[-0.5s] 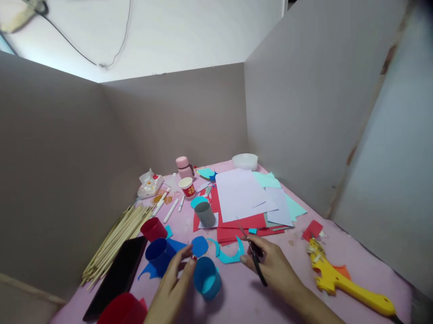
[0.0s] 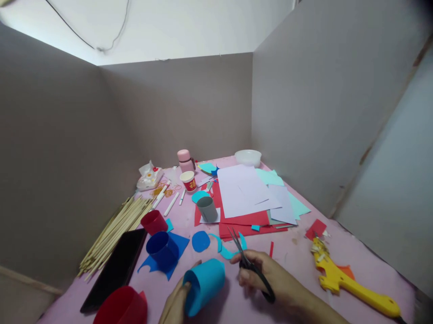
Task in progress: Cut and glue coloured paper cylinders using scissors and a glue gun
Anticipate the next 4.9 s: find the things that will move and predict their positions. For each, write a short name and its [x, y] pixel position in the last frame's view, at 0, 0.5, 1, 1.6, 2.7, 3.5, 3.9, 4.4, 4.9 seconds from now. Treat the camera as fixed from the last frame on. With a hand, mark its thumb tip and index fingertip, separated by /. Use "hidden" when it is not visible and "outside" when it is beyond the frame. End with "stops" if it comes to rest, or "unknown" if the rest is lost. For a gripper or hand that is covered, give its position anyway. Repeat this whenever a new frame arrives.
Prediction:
black-handled scissors: [248, 265] [247, 252] [244, 267] [247, 268] [248, 269] [257, 248] [256, 250] [258, 253] [259, 244]
turquoise paper cylinder: [204, 284] [210, 259] [213, 266] [217, 274] hidden [225, 281] [225, 282] [223, 279] [221, 281]
left hand: [191, 274]/[197, 264] [197, 247]/[212, 241] unknown
right hand: [240, 274]/[232, 265] [253, 251]/[236, 262] [230, 289]/[230, 260] [232, 284]/[234, 269] [243, 283]/[227, 272] [246, 263]/[243, 248] [244, 266]/[243, 251] [245, 257]/[245, 246] [251, 262]/[248, 246]

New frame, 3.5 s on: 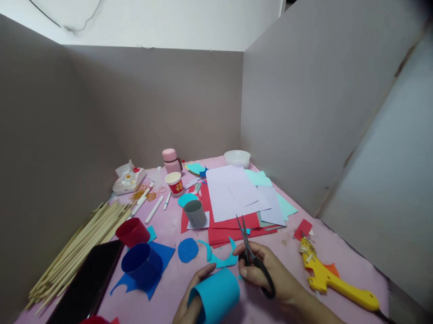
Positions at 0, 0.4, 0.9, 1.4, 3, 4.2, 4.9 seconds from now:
black-handled scissors: [250, 257] [249, 259] [251, 261] [252, 252] [259, 252] [252, 257] [246, 265]
turquoise paper cylinder: [215, 295] [215, 296] [213, 294] [211, 296] outside outside outside
left hand: [204, 277]/[209, 268] [206, 280]/[209, 267] [204, 276]/[209, 264] [204, 281]/[207, 267] [198, 305]/[204, 301] outside/[180, 291] [161, 311]/[181, 281]
right hand: [238, 274]/[235, 257] [237, 279]/[235, 261] [237, 267]/[237, 254] [245, 274]/[241, 255] [245, 263]/[242, 247] [240, 269]/[237, 255] [235, 281]/[231, 265]

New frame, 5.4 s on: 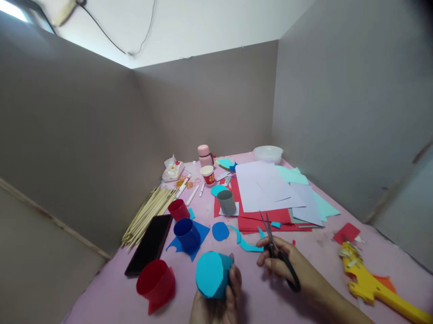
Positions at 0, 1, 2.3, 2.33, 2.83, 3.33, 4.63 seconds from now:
black-handled scissors: [274, 250] [278, 241] [276, 236] [276, 236] [277, 240] hidden [300, 225]
turquoise paper cylinder: [214, 274] [230, 289] [199, 196] [199, 196] [198, 203] stops
curved turquoise paper scrap: [250, 247] [250, 247] [250, 247] [250, 247] [250, 247] [250, 247] [252, 238]
left hand: [221, 270]/[230, 259] [233, 301]/[235, 253] [206, 191]/[205, 185] [206, 192]/[205, 186] [239, 226]/[244, 218] [233, 249]/[236, 239] [227, 241]/[240, 234]
right hand: [261, 260]/[258, 246] [265, 248]/[263, 237] [265, 243]/[261, 235] [266, 243]/[261, 235] [273, 245]/[260, 238] unknown

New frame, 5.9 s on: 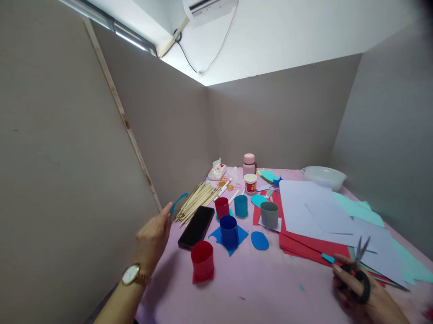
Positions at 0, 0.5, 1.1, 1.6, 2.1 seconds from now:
black-handled scissors: [356, 269] [338, 265] [336, 264] [333, 266] [349, 263]
curved turquoise paper scrap: [177, 202] [188, 238] [188, 238] [188, 238] hidden
red paper cylinder with turquoise base: [222, 208] [222, 208] [223, 205] [275, 246] [321, 291]
left hand: [173, 220]/[174, 207] [205, 255]/[212, 239] [225, 201]/[224, 196] [267, 252]/[270, 251] unknown
right hand: [333, 265]/[334, 260] [324, 257]/[321, 255] [320, 255]/[318, 254] [318, 264]/[313, 252] [323, 262]/[327, 253]

